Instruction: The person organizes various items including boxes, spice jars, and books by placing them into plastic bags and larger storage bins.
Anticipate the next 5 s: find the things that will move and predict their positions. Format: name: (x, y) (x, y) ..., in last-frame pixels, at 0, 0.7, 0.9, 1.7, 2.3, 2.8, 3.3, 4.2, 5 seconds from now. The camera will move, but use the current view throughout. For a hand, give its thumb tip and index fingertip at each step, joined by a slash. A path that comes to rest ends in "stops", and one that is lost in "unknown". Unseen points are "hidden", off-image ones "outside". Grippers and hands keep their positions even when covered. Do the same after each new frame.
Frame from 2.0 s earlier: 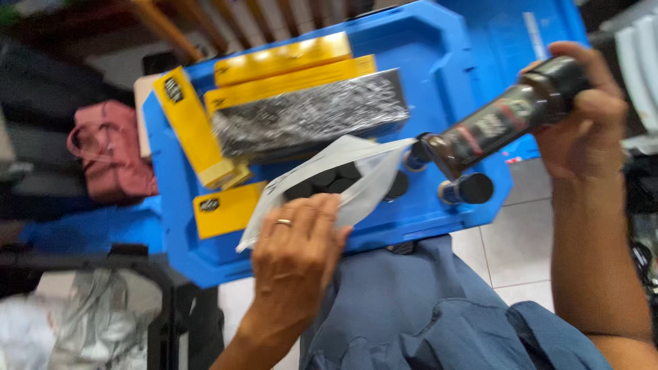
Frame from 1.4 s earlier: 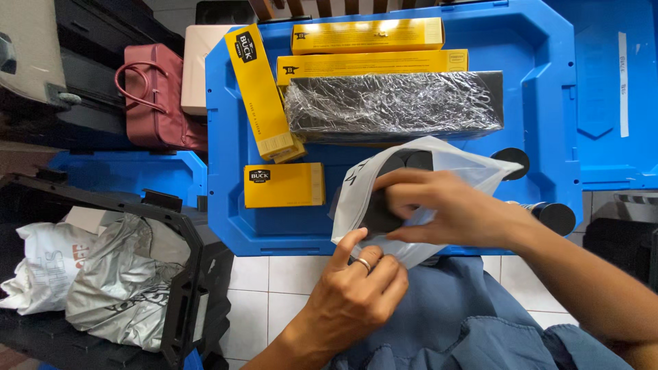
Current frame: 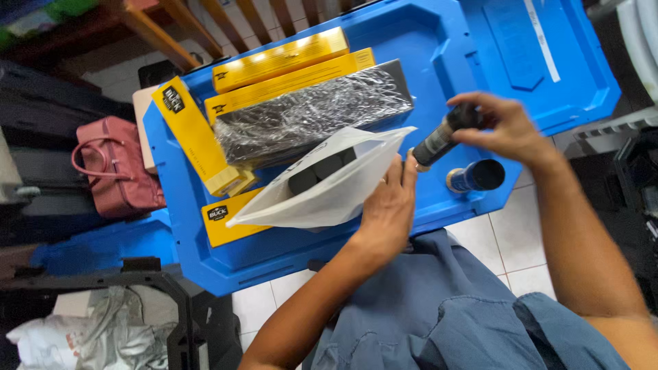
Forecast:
translucent white zip bag marked GIFTS: (324, 185) (324, 185) (324, 185) (324, 185) (324, 185) (324, 185) (324, 185) (331, 194) (296, 201)
black-capped spice jar with black label: (444, 136) (490, 128) (477, 113) (459, 132) stops
black-capped spice jar with red and black label: hidden (438, 186) (459, 184) (449, 195) (461, 200) (447, 200) (437, 200) (393, 122) (321, 195)
black-capped spice jar with black label: (476, 177) (476, 177) (476, 177) (497, 163) (548, 169) (491, 162) (495, 164) (450, 177) (450, 177)
left hand: (400, 188)/(408, 151) (445, 191)/(431, 154) (453, 177)/(431, 145) (457, 175)/(434, 155) (468, 185)/(450, 153) (437, 164)/(456, 156) (422, 155)/(451, 162) (308, 254)/(310, 236) (300, 260)/(298, 247)
right hand: (456, 139)/(451, 103) (500, 92)/(519, 77) (468, 118)/(488, 84) (514, 151)/(515, 137) (622, 135)/(562, 111) (474, 178)/(493, 140) (491, 157)/(501, 127) (411, 132)/(410, 78) (326, 219)/(304, 178)

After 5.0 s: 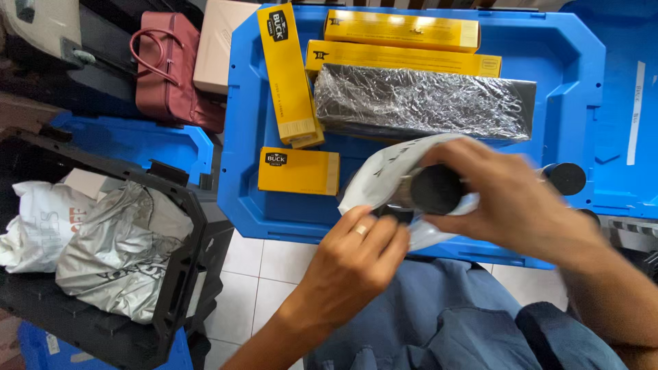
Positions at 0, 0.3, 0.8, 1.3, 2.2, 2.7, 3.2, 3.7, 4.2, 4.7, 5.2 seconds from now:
translucent white zip bag marked GIFTS: (396, 185) (409, 179) (405, 184) (390, 181) (393, 184) (415, 190) (405, 196) (401, 193) (399, 206) (431, 194) (438, 189)
black-capped spice jar with black label: (560, 179) (560, 179) (560, 179) (560, 179) (560, 179) (544, 180) (454, 233) (378, 233) (380, 240) hidden hidden
black-capped spice jar with red and black label: (430, 191) (476, 193) (474, 202) (428, 217) hidden hidden hidden hidden hidden hidden hidden
left hand: (396, 248)/(398, 235) (430, 209)/(432, 214) (404, 217)/(401, 213) (375, 178)/(374, 172) (357, 227)/(363, 220) (415, 264)/(420, 264) (417, 297)/(417, 288) (407, 293)/(410, 284) (349, 250)/(355, 230) (350, 209)/(330, 203) (368, 225)/(356, 206)
right hand: (431, 218)/(430, 168) (470, 226)/(473, 166) (477, 236)/(474, 180) (433, 246)/(413, 196) (431, 221)/(412, 190) (538, 191)/(555, 156) (471, 264)/(466, 203) (395, 250)/(368, 219) (447, 253)/(426, 207) (554, 211)/(564, 194) (534, 226)/(539, 203)

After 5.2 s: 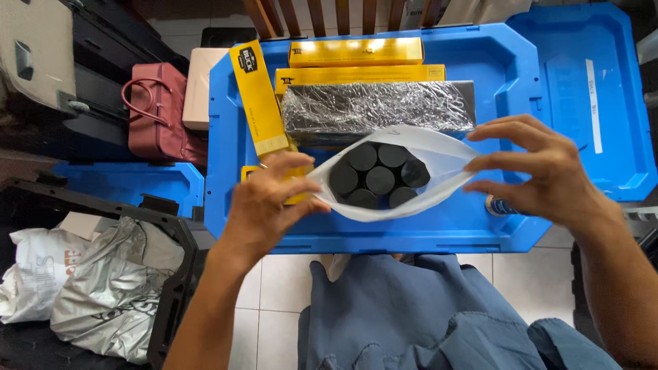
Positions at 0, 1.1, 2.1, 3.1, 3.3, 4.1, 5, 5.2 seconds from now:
translucent white zip bag marked GIFTS: (391, 175) (389, 174) (394, 191) (379, 177) (386, 169) (392, 175) (459, 177) (436, 188)
black-capped spice jar with black label: (502, 205) (502, 205) (502, 205) (502, 205) (514, 196) (497, 121) hidden hidden
left hand: (324, 206)/(311, 190) (328, 174)/(335, 185) (319, 188)/(323, 191) (319, 167)/(302, 148) (407, 226)/(405, 148) (360, 205)/(335, 159) (435, 183)/(409, 159) (398, 197)/(373, 168)
right hand: (470, 191)/(470, 170) (436, 159)/(434, 158) (312, 179)/(310, 171) (481, 189)/(497, 147) (512, 210)/(516, 184) (439, 197)/(447, 156) (489, 172)/(507, 154) (459, 172)/(466, 154)

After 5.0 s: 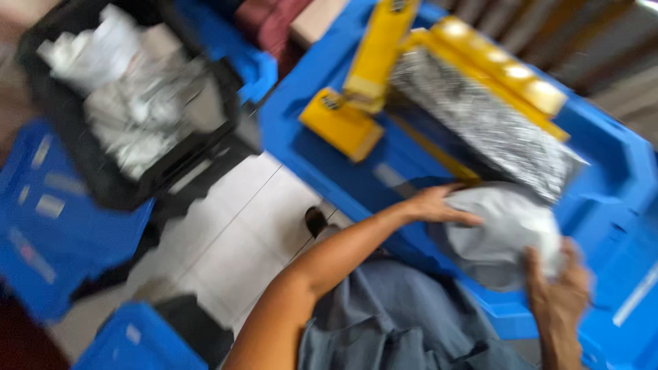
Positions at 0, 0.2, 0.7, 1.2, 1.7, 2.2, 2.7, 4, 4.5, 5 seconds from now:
translucent white zip bag marked GIFTS: (499, 234) (520, 227) stops
large grey plastic bag with dark items: (144, 118) (144, 118) (144, 118) (143, 108) (108, 106) (51, 94) (96, 105) (122, 103) (149, 131) (120, 133)
left hand: (473, 223)/(464, 190) (437, 208)/(430, 171) (182, 167)/(182, 160) (153, 161)/(151, 158) (163, 124)/(166, 125) (57, 143)/(33, 128) (60, 153)/(66, 137) (85, 130)/(88, 104) (113, 154)/(116, 146) (128, 138)/(121, 129)
right hand: (529, 250)/(557, 248) (512, 225)/(534, 215) (190, 172)/(187, 145) (207, 107)/(216, 103) (117, 111)/(119, 108) (94, 74)/(87, 44) (125, 80)/(122, 65) (158, 106)/(149, 75) (180, 101)/(187, 102) (90, 94)/(96, 96)

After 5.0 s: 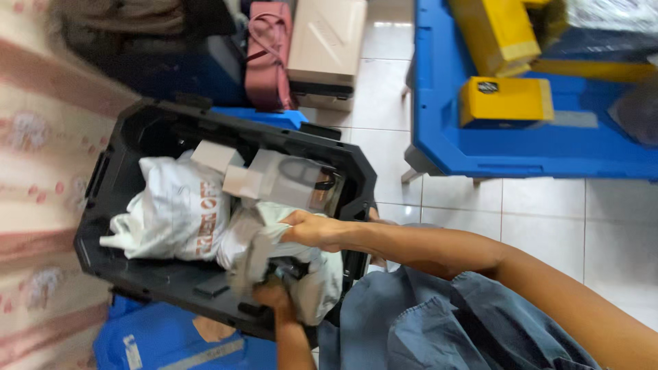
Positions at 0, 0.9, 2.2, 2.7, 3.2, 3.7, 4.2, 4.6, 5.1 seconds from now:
translucent white zip bag marked GIFTS: (637, 113) (637, 113) (637, 113) (637, 113) (637, 113) (637, 113) (637, 113) outside outside
short yellow Buck box: (506, 102) hidden (499, 103) (470, 79) outside outside stops
large grey plastic bag with dark items: (288, 262) (598, 121) (607, 168) (613, 159) (606, 139) (573, 112) (529, 117) (548, 100) (574, 94)
left hand: (278, 265)/(261, 262) (586, 92)/(595, 15) (500, 122)/(518, 59) (483, 97)/(479, 41) outside outside (502, 68)/(514, 31) (578, 11)/outside outside
right hand: (277, 238)/(271, 238) outside outside outside outside outside outside outside outside

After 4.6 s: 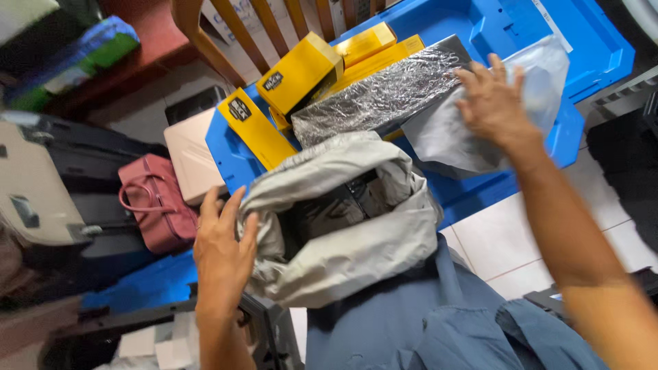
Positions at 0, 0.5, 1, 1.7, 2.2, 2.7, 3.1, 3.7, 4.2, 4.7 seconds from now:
translucent white zip bag marked GIFTS: (488, 118) (522, 114) (548, 97) (604, 76) (577, 97) (563, 95) (579, 115) (586, 98) (570, 90) (558, 75)
left hand: (256, 218)/(244, 189) (475, 146)/(485, 100) (650, 50)/(638, 30) (475, 122)/(472, 118) (542, 117)/(521, 104) (506, 135)/(510, 124) (520, 158)/(524, 120) (510, 138)/(513, 88) (523, 135)/(516, 80) (467, 117)/(456, 95)
right hand: (457, 100)/(460, 68) (530, 127)/(521, 110) (613, 55)/(619, 47) (612, 64)/(633, 28) (653, 155)/(634, 143) (622, 96)/(599, 63) (645, 121)/(616, 86) (633, 106)/(610, 57) (627, 107)/(601, 73) (621, 56)/(628, 1)

